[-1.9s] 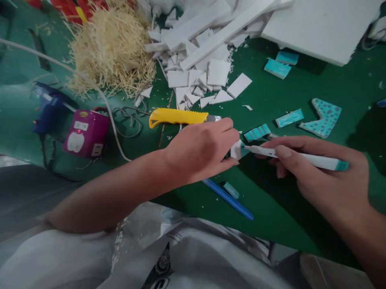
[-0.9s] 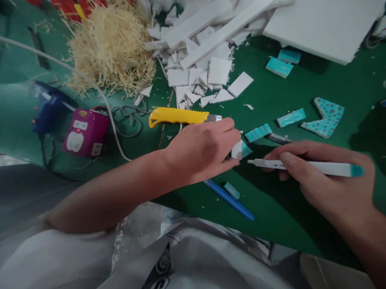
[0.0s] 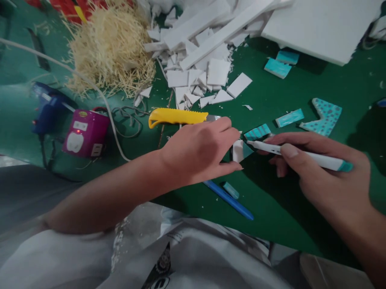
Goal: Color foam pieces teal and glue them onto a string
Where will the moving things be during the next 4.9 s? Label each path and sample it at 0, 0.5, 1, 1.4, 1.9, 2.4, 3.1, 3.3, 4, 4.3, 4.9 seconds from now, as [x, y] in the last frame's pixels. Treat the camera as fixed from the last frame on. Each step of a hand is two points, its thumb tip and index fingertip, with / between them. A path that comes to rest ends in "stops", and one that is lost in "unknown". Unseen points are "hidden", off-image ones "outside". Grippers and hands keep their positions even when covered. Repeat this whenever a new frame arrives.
white marker with teal end: [300, 156] [298, 154] [299, 160] [296, 154] [295, 154] [298, 158] [303, 164] [300, 160] [297, 154] stops
left hand: [235, 161]/[228, 143] [227, 157]/[229, 143] [227, 157]/[229, 144] [227, 157]/[229, 144] [227, 157]/[229, 143] [227, 156]/[230, 144] [229, 155]/[230, 143] [228, 155]/[230, 144] [231, 155]/[231, 142] stops
right hand: [273, 144]/[266, 145] [272, 145]/[266, 144] [269, 146]/[264, 149] [271, 146]/[265, 147] [271, 145]/[265, 146] [271, 147]/[264, 153] [272, 149]/[267, 159] [273, 149]/[266, 156] [270, 145]/[265, 143] stops

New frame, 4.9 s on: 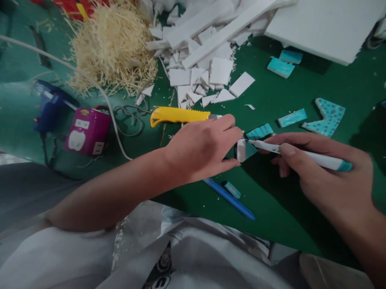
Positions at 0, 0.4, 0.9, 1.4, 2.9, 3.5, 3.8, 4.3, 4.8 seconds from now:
white marker with teal end: [300, 155] [303, 164] [303, 160] [303, 158] [307, 167] [297, 155] [302, 157] [305, 163] [297, 153]
right hand: [275, 144]/[269, 144] [273, 149]/[266, 155] [274, 145]/[266, 151] [276, 147]/[268, 151] [275, 149]/[268, 159] [272, 146]/[266, 150] [274, 146]/[267, 149] [277, 147]/[269, 156] [273, 145]/[266, 144]

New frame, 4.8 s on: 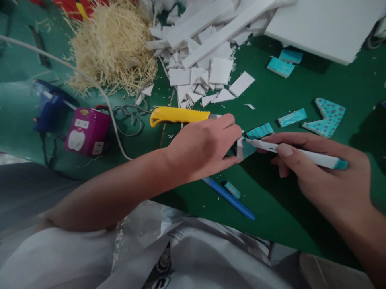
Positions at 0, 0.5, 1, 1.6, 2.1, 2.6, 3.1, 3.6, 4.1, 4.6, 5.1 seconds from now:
white marker with teal end: [297, 153] [298, 155] [300, 158] [317, 162] [317, 161] [315, 164] [317, 164] [319, 164] [320, 165] [317, 165] [316, 166]
striped teal foam strip: [260, 132] [260, 132] [260, 132] [260, 132] [260, 132] [260, 132] [260, 132] [260, 117] [245, 117] stops
left hand: [233, 155]/[231, 143] [233, 156]/[231, 144] [233, 155]/[231, 144] [241, 168]/[223, 148] [235, 160]/[233, 146] [233, 156]/[235, 143] [235, 157]/[237, 140] [234, 159]/[235, 142] [233, 158]/[236, 140] [232, 153]/[239, 140] [233, 154]/[234, 139]
right hand: [273, 145]/[266, 144] [274, 142]/[267, 143] [274, 147]/[267, 152] [287, 147]/[276, 153] [287, 146]/[276, 151] [284, 147]/[274, 156] [286, 147]/[274, 155] [289, 148]/[277, 157] [287, 146]/[276, 155] [286, 146]/[275, 156] [286, 149]/[275, 159]

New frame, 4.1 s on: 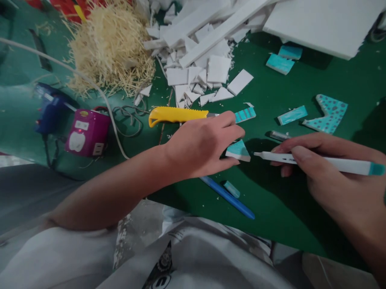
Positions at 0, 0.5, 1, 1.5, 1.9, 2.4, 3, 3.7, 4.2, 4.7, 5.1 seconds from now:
white marker with teal end: [320, 163] [317, 164] [316, 165] [316, 163] [315, 163] [314, 160] [311, 161] [318, 163] [317, 161] [317, 161] [311, 156]
right hand: [287, 145]/[275, 154] [285, 145]/[274, 155] [285, 147]/[274, 157] [285, 146]/[274, 155] [284, 145]/[274, 153] [285, 144]/[273, 152] [282, 145]/[271, 155] [289, 146]/[277, 156] [286, 144]/[275, 151] [284, 143]/[273, 150] [284, 141]/[274, 145]

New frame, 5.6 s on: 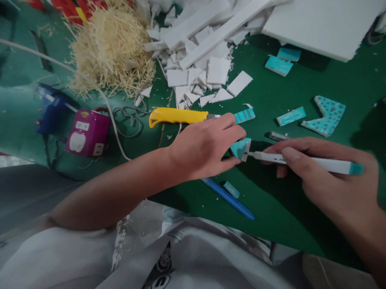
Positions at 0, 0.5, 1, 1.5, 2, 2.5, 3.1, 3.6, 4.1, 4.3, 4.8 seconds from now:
white marker with teal end: [306, 162] [305, 155] [306, 157] [309, 159] [308, 156] [312, 155] [310, 154] [309, 166] [309, 166] [308, 167] [304, 161]
right hand: [275, 145]/[266, 150] [278, 144]/[270, 148] [279, 142]/[269, 149] [282, 141]/[271, 149] [281, 142]/[271, 148] [284, 139]/[274, 146] [285, 140]/[274, 145] [278, 147]/[269, 157] [280, 147]/[271, 157] [278, 146]/[269, 157] [273, 145]/[266, 153]

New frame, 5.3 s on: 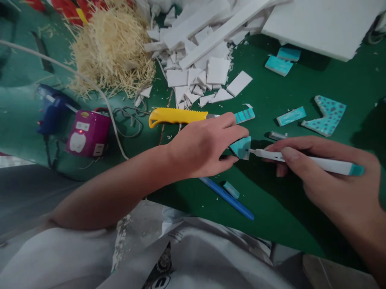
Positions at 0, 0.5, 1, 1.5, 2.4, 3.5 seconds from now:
right hand: [277, 144]/[269, 154] [278, 148]/[270, 156] [281, 150]/[273, 157] [286, 146]/[275, 155] [276, 151]/[270, 161] [283, 146]/[274, 158]

